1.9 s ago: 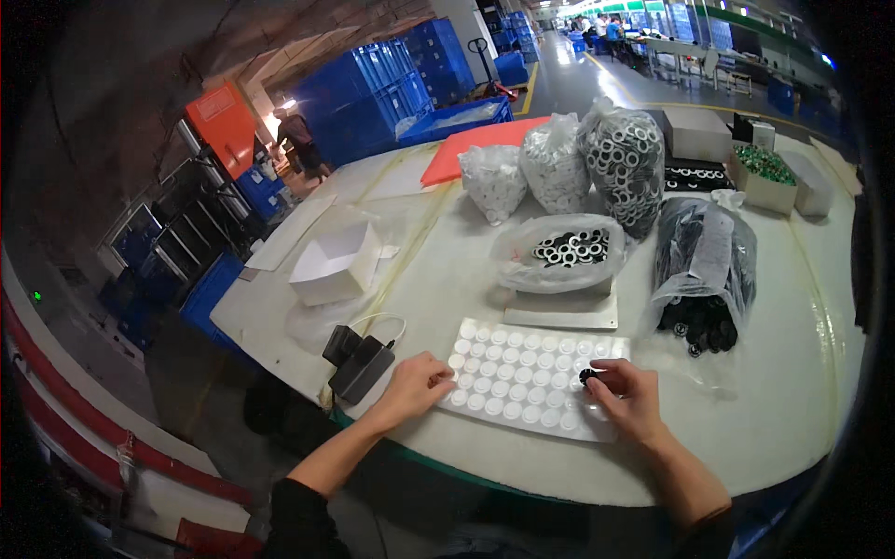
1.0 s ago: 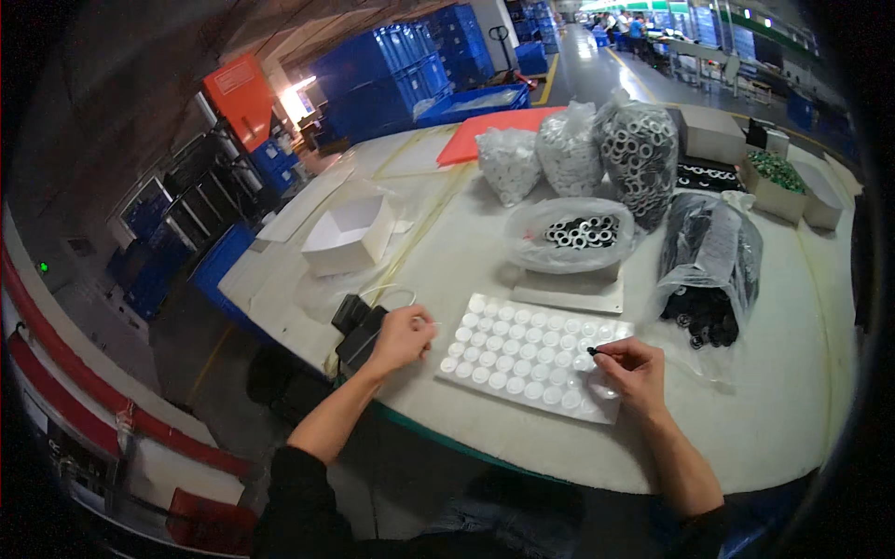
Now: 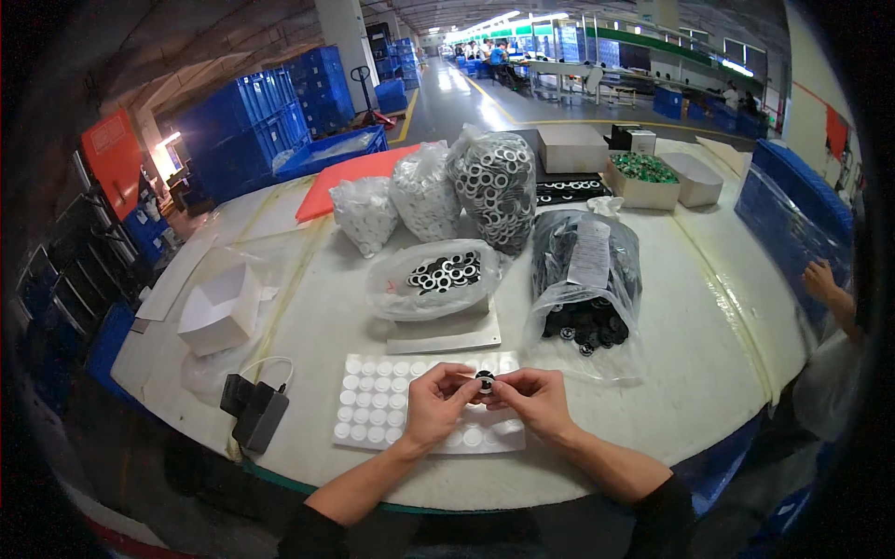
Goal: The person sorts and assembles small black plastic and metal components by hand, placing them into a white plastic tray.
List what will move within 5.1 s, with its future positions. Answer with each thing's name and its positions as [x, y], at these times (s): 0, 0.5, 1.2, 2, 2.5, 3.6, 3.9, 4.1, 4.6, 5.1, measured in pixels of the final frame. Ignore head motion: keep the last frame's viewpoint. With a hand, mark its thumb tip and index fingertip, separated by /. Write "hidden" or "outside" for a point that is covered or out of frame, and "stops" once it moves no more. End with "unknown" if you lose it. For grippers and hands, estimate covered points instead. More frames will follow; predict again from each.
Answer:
black round plastic cap: [485, 380] [486, 389] [483, 404] [417, 333] hidden hidden hidden hidden hidden hidden
black round plastic cap: hidden hidden hidden hidden [575, 356] [496, 385] [490, 385] stops
white ring sticker: [485, 383] [486, 389] [452, 362] [417, 333] hidden hidden hidden hidden hidden hidden
white ring sticker: hidden hidden hidden hidden hidden hidden [351, 401] [320, 374] [483, 388] [483, 384]
left hand: [476, 381]/[478, 375] [477, 389]/[480, 383] [482, 405]/[486, 395] [429, 334]/[427, 337] [425, 294]/[424, 278] [350, 407]/[347, 406] [343, 398]/[341, 398] [316, 378]/[318, 377] [471, 381]/[470, 377] [474, 380]/[474, 375]
right hand: [498, 385]/[492, 382] [498, 388]/[495, 388] [483, 401]/[497, 403] [598, 343]/[599, 341] [568, 357]/[570, 345] [508, 385]/[502, 378] [505, 383]/[497, 379] [502, 381]/[497, 377] [497, 379]/[493, 379] [494, 386]/[489, 384]

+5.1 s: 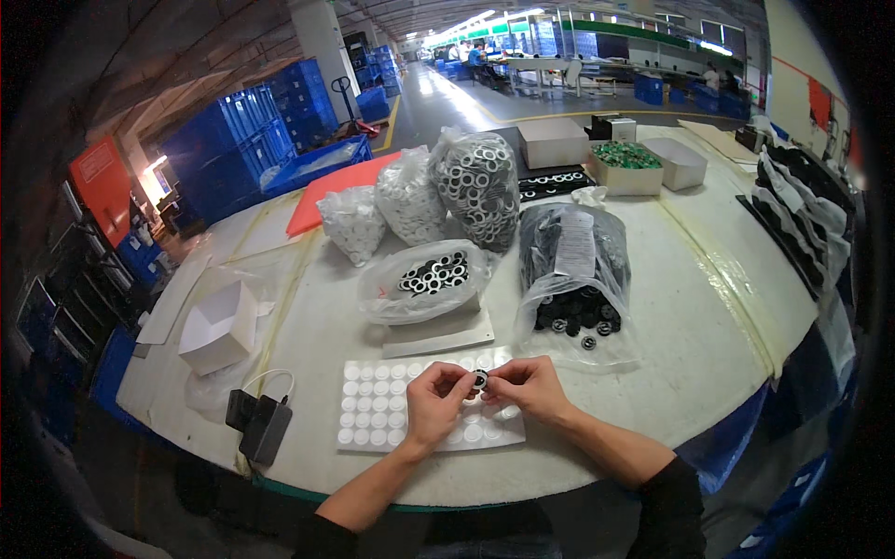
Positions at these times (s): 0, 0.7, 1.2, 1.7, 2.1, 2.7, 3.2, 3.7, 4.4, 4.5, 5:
black round plastic cap: [480, 379] [485, 383] [482, 394] [488, 400] [484, 381] [441, 358] [407, 340] hidden hidden hidden hidden
black round plastic cap: hidden hidden hidden hidden hidden hidden hidden [505, 365] [482, 379] stops
white ring sticker: [480, 380] [485, 383] [482, 395] [488, 403] [484, 381] [441, 358] [407, 340] hidden hidden hidden hidden
white ring sticker: hidden hidden hidden hidden hidden hidden hidden hidden [343, 380] [326, 365] [480, 381]
left hand: [470, 376]/[470, 371] [477, 388]/[480, 380] [477, 391]/[476, 384] [480, 398]/[489, 386] [480, 378]/[487, 375] [458, 384]/[457, 384] [421, 341]/[423, 331] [369, 348]/[366, 343] [336, 380]/[332, 380] [329, 371]/[326, 372] [477, 401]/[475, 386]
right hand: [490, 381]/[486, 379] [492, 384]/[492, 381] [487, 391]/[489, 389] [491, 390]/[503, 392] [490, 374]/[499, 379] [529, 338]/[541, 336] [551, 332]/[556, 334] [508, 370]/[505, 358] [491, 382]/[487, 376] [494, 376]/[490, 374] [491, 375]/[484, 379]

